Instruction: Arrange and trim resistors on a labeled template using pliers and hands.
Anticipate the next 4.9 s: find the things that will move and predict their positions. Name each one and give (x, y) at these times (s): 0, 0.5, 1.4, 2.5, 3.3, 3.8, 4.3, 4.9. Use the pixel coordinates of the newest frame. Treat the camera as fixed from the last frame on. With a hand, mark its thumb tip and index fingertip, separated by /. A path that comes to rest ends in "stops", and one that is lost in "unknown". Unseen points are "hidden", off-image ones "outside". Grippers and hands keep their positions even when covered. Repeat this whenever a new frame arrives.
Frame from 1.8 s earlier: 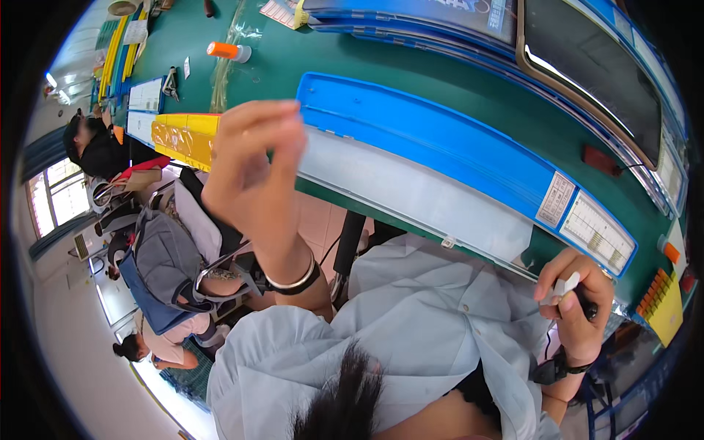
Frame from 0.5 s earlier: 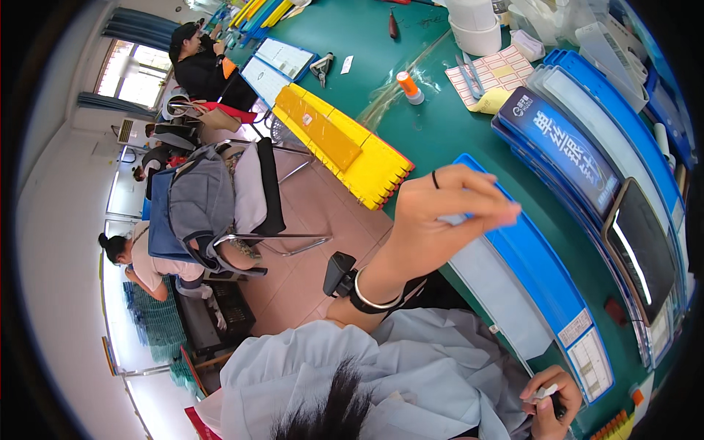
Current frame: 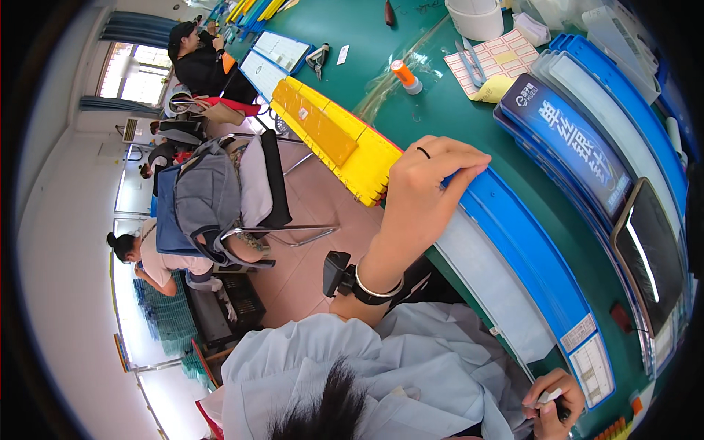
left hand: (474, 167)/(481, 156) (475, 158)/(478, 147) (452, 155)/(431, 128) (445, 157)/(429, 132) (447, 157)/(431, 135) (447, 156)/(431, 135) (446, 158)/(428, 138) (444, 159)/(423, 140)
right hand: (544, 402)/(543, 399) (545, 403)/(541, 401) (539, 406)/(528, 407) (530, 408)/(525, 409) unknown

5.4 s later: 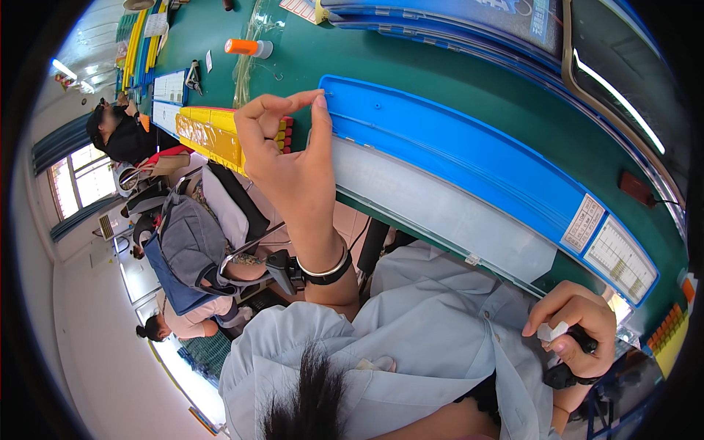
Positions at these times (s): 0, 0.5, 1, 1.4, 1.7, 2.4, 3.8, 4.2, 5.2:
black-handled pliers: (582, 338) (582, 342) (634, 328) (663, 323) (665, 320) (649, 309) (638, 334) (637, 328) (653, 301)
left hand: (321, 99)/(285, 101) (325, 102)/(295, 102) (564, 230)/(606, 227) (608, 247)/(634, 233) (613, 242)/(644, 224) (607, 249)/(623, 239) (620, 205)/(621, 207) (600, 265)/(600, 267) (608, 255)/(609, 261)
right hand: (552, 342)/(550, 337) (550, 347)/(550, 341) (627, 293)/(632, 293) (660, 286)/(679, 280) (662, 358)/(680, 301) (649, 322)/(663, 314) (633, 343)/(652, 342) (633, 342)/(654, 340) (653, 298)/(664, 308)

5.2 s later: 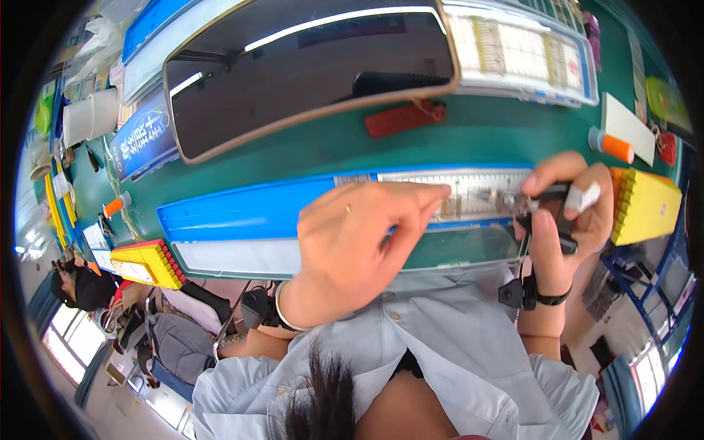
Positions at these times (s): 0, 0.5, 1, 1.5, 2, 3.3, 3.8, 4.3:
black-handled pliers: (541, 209) (511, 227) (504, 237) (541, 237) (561, 222) (504, 229) (511, 229) (528, 221)
small fishing hook on thin line: hidden (444, 196) (442, 194) (441, 190) (443, 188) (437, 211) hidden hidden
left hand: (424, 205)/(398, 222) (422, 196)/(382, 206) (419, 192)/(382, 202) (420, 190)/(406, 191) (416, 187)/(406, 183) (421, 205)/(384, 213) (393, 220)/(359, 161) (500, 358)/(529, 331)
right hand: (535, 208)/(573, 204) (498, 237)/(540, 221) (482, 260)/(532, 223) (551, 255)/(574, 233) (576, 234)/(595, 219) (496, 263)/(550, 230) (514, 246)/(556, 224) (500, 220)/(533, 204)

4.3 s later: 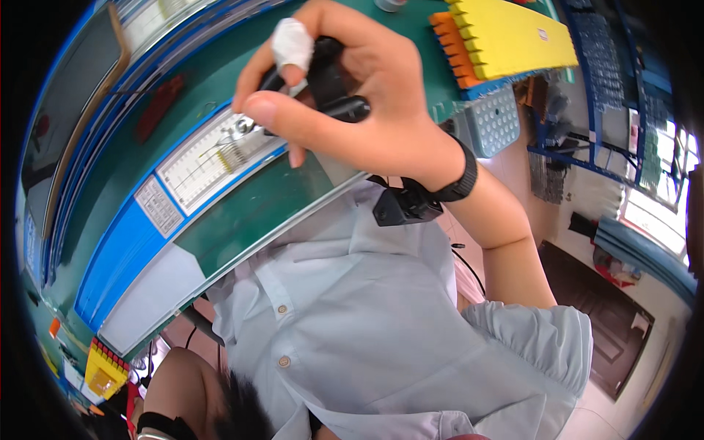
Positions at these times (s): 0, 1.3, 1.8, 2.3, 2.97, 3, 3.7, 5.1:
black-handled pliers: (295, 101) (290, 103) (300, 97) (277, 113) (293, 98) (293, 97) (297, 100) (329, 85)
left hand: (189, 282)/(100, 180) (334, 77)/(309, 41) unknown
right hand: (252, 122)/(287, 80) (237, 127)/(274, 81) (253, 115)/(293, 73) (274, 94)/(316, 69) (286, 77)/(327, 59) (286, 77)/(328, 57) (288, 74)/(331, 61) (329, 64)/(371, 50)

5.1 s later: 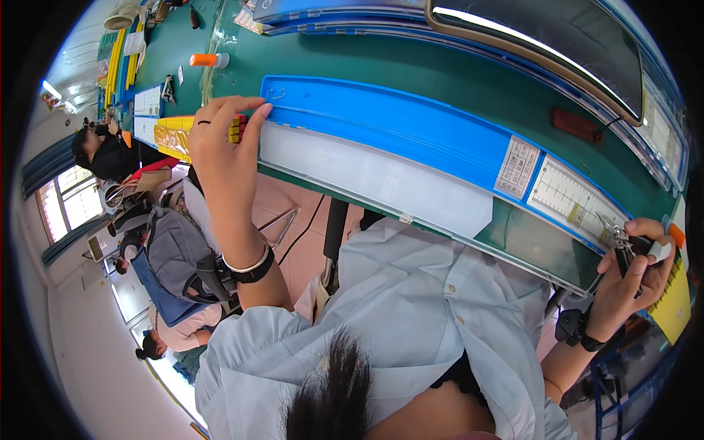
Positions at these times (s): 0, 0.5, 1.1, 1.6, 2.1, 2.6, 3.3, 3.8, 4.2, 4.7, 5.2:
left hand: (264, 108)/(256, 104) (264, 101)/(257, 100) (523, 149)/(520, 140) (582, 150)/(587, 143) (567, 181)/(570, 173) (572, 199)/(582, 191) (548, 227)/(575, 204) (266, 75)/(259, 58) (307, 62)/(304, 48) (359, 78)/(353, 67) (541, 146)/(550, 142)
right hand: (645, 256)/(647, 253) (644, 260)/(648, 256) (645, 257)/(650, 251) (645, 257)/(651, 254) (642, 265)/(651, 249) (621, 282)/(644, 243) (638, 267)/(644, 251) (639, 269)/(646, 252) (641, 259)/(646, 245) (641, 261)/(648, 245) (642, 264)/(648, 246)

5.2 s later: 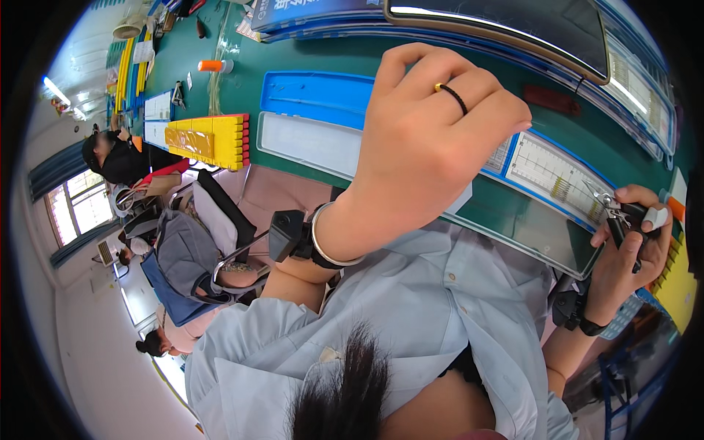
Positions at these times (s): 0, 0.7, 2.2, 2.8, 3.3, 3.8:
left hand: (507, 120)/(511, 113) (344, 77)/(333, 50) (500, 132)/(514, 115) (525, 138)/(547, 115) (527, 137)/(553, 129) (530, 182)/(535, 175)

